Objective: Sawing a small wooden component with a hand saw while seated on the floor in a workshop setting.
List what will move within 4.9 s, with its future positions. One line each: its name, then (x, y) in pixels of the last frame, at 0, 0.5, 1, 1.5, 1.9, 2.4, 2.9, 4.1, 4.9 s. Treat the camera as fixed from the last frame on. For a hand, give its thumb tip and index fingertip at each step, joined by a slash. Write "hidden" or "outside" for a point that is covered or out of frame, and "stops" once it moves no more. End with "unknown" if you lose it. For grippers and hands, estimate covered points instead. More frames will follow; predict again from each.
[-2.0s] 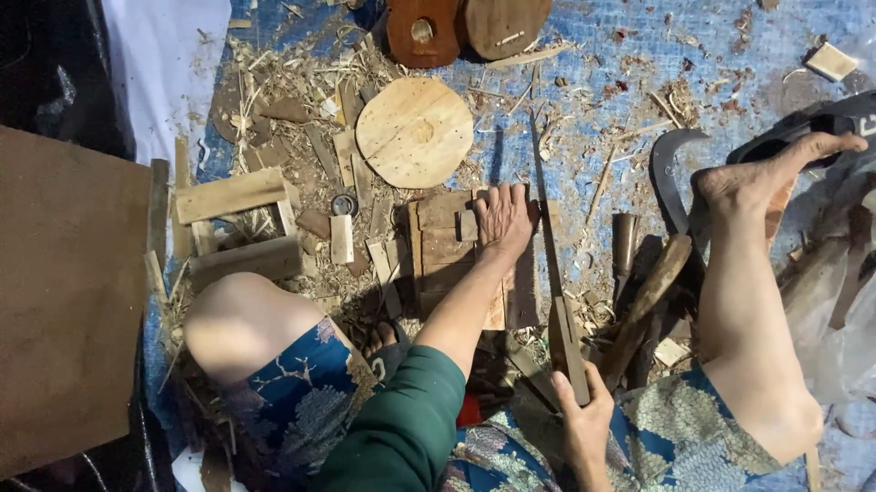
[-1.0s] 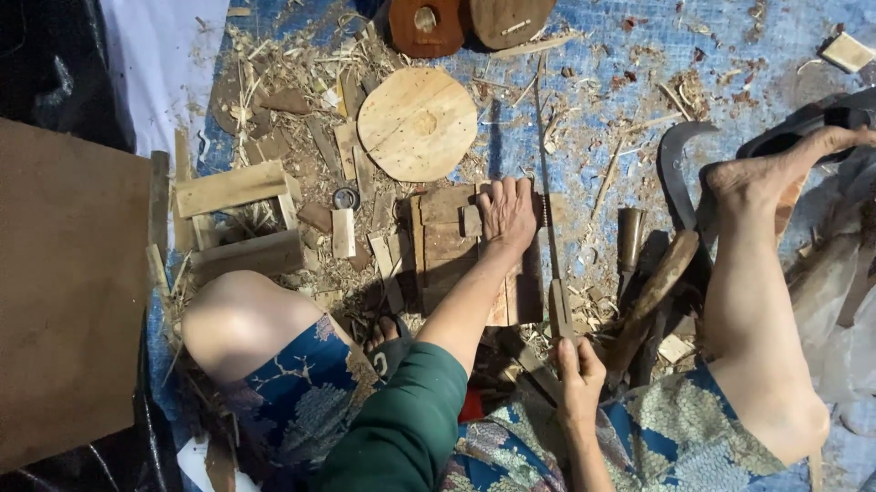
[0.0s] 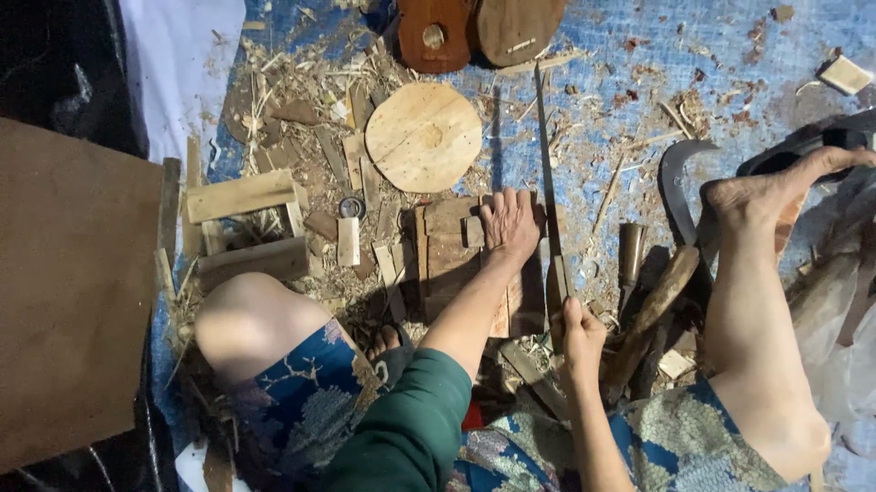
hand saw with wooden handle: (553, 225) (550, 228) (553, 239) (556, 240) (555, 223) (559, 248) (553, 258) (565, 258) (560, 263)
left hand: (525, 212)/(525, 203) (525, 210)/(524, 200) (540, 210)/(525, 206) (540, 205)/(526, 201) (536, 208)/(527, 196) (535, 198)/(529, 195) (528, 215)/(524, 192) (507, 248)/(477, 210) (506, 258)/(474, 215)
right hand: (573, 307)/(556, 332) (573, 307)/(556, 336) (574, 322)/(558, 347) (580, 332)/(561, 361) (580, 307)/(563, 334) (584, 351)/(563, 371) (573, 352)/(557, 376) (586, 339)/(571, 356) (578, 339)/(566, 356)

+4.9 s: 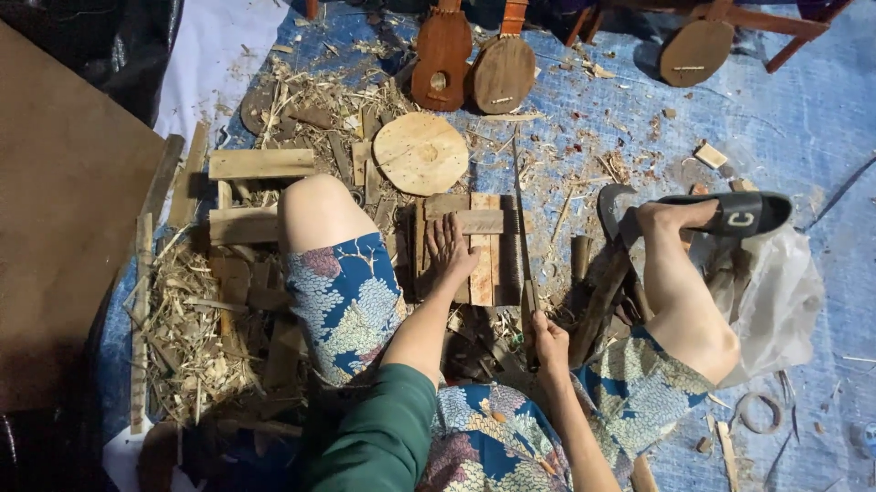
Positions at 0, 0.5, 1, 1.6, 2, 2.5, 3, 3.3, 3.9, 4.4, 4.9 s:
hand saw with wooden handle: (523, 246) (534, 241) (535, 235) (528, 227) (524, 225) (524, 227) (525, 227) (525, 225) (524, 218) stops
left hand: (477, 249)/(452, 213) (486, 232)/(464, 208) (518, 197)/(514, 194) (507, 198)/(505, 191) (507, 194)/(499, 194) (497, 201)/(497, 193) (499, 199)/(495, 193) (497, 201)/(496, 194) (495, 206)/(498, 193) (494, 203)/(497, 194) (502, 194)/(497, 192)
right hand: (537, 310)/(528, 328) (548, 306)/(536, 324) (549, 305)/(533, 322) (543, 288)/(531, 308) (540, 283)/(529, 307) (542, 289)/(532, 312) (539, 301)/(533, 307) (546, 296)/(535, 307) (541, 285)/(531, 297) (538, 273)/(528, 286) (537, 273)/(529, 289)

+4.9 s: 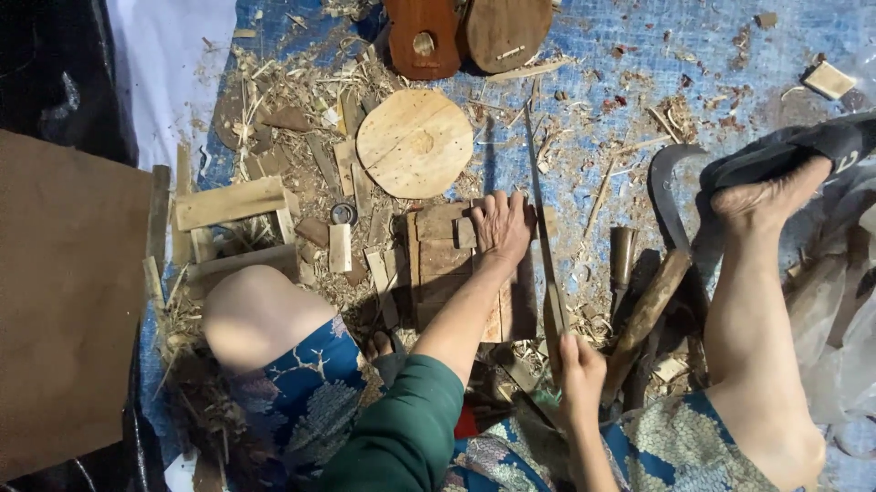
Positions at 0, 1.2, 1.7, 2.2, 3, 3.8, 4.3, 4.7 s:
hand saw with wooden handle: (545, 246) (545, 256) (545, 262) (547, 266) stops
left hand: (524, 205)/(516, 203) (518, 208)/(511, 202) (523, 205)/(511, 204) (527, 203)/(512, 204) (508, 192)/(512, 190) (516, 233)/(511, 196) (505, 226)/(511, 201) (502, 221)/(512, 201)
right hand: (564, 335)/(552, 357) (565, 344)/(552, 371) (563, 353)/(551, 378) (567, 359)/(554, 377) (572, 355)/(553, 373) (564, 354)/(548, 374) (566, 362)/(551, 367) (569, 365)/(552, 373)

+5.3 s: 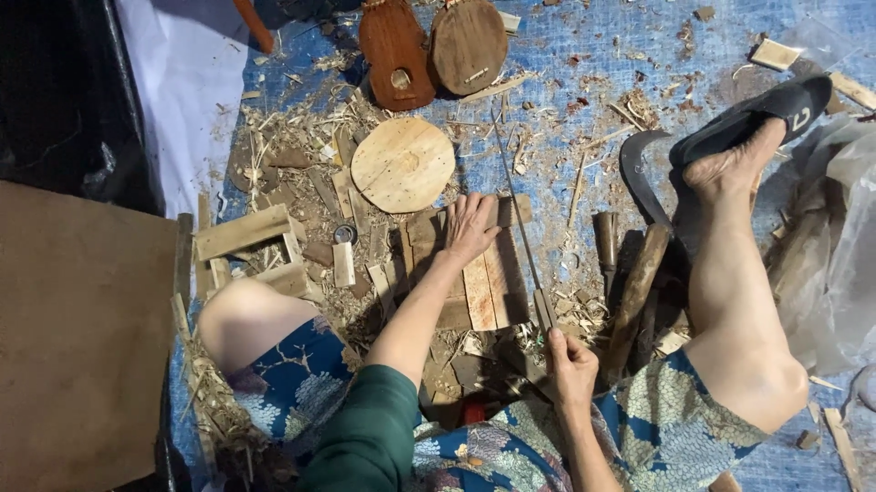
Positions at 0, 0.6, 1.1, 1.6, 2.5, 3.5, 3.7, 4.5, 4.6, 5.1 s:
hand saw with wooden handle: (528, 253) (524, 255) (516, 221) (515, 218) (527, 247) (525, 242) (518, 217) (522, 234) (523, 234) (524, 243)
left hand: (497, 226)/(493, 198) (502, 208)/(496, 201) (505, 209)/(499, 203) (504, 212)/(495, 203) (510, 213)/(496, 200) (505, 213)/(497, 201) (510, 213)/(497, 208) (496, 214)/(499, 200) stops
right hand: (556, 332)/(545, 351) (552, 335)/(541, 352) (537, 294)/(530, 319) (538, 289)/(531, 316) (553, 331)/(543, 351) (549, 326)/(542, 342) (552, 286)/(543, 305) (546, 316)/(538, 327) (543, 316)/(535, 328) (545, 318)/(536, 338)

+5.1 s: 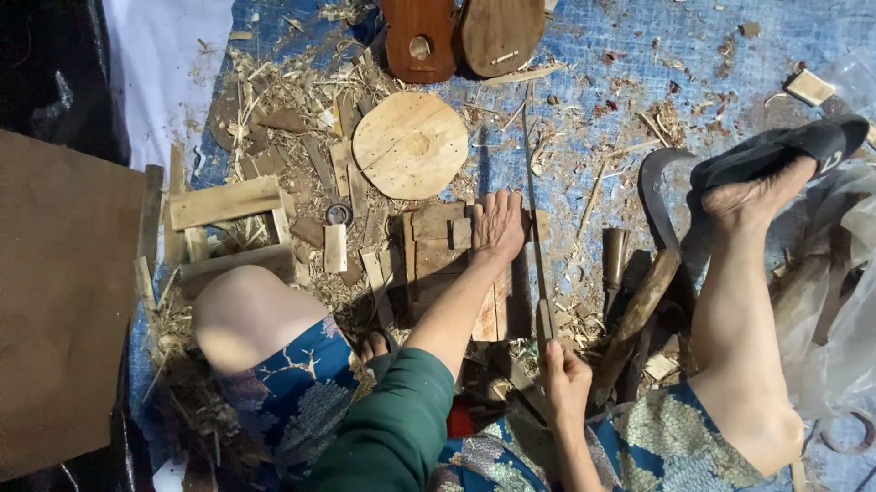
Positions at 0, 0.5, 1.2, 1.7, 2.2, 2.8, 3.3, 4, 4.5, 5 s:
hand saw with wooden handle: (539, 256) (540, 255) (536, 230) (543, 249) (544, 258) (553, 252) (595, 252) (652, 259) (626, 243) (609, 252)
small flat wooden slat: (500, 230) (497, 231) (500, 229) (500, 227) (500, 226) (499, 222) (519, 235) stops
left hand: (510, 211)/(514, 202) (516, 211)/(514, 211) (512, 211)/(514, 203) (513, 209)/(514, 203) (522, 208)/(514, 205) (519, 202)/(514, 195) (544, 276)/(545, 275) (571, 396)/(563, 374) (616, 403)/(611, 362) (585, 356)/(592, 337)
right hand: (553, 340)/(540, 358) (554, 337)/(546, 363) (555, 307)/(544, 329) (559, 331)/(547, 352) (562, 341)/(553, 371) (590, 336)/(577, 359) (638, 343)/(621, 370) (668, 338)/(649, 355) (625, 336)/(608, 346) (577, 360)/(589, 361)

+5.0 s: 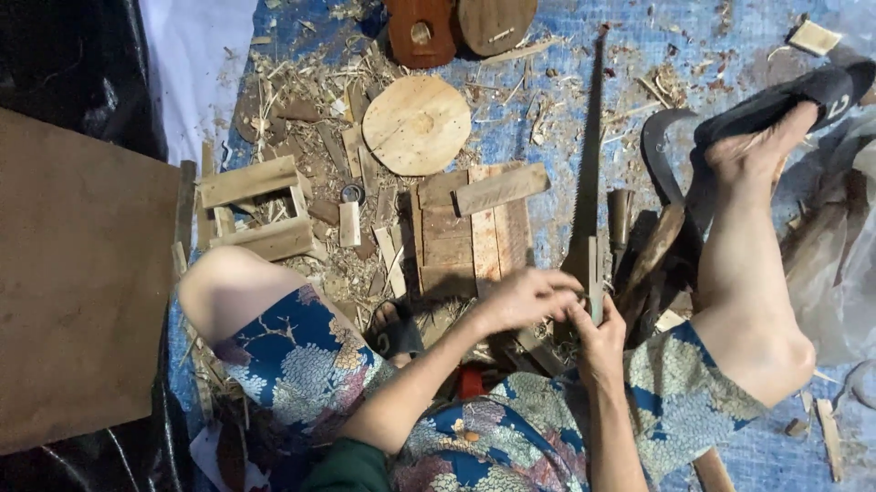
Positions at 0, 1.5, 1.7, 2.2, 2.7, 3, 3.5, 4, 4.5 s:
hand saw with wooden handle: (590, 198) (541, 211) (541, 211) (536, 197) (534, 188) (538, 222) (537, 217) (536, 207) (535, 195)
left hand: (565, 291)/(575, 277) (527, 215)/(524, 182) (532, 195)/(523, 182) (511, 191)/(517, 177) stops
right hand: (564, 304)/(576, 305) (535, 302)/(544, 310) (532, 303)/(542, 308) (549, 281)/(543, 295) (548, 267)/(545, 287) (551, 307)/(544, 320) (549, 302)/(545, 321) (547, 286)/(542, 306) (543, 272)/(542, 297)

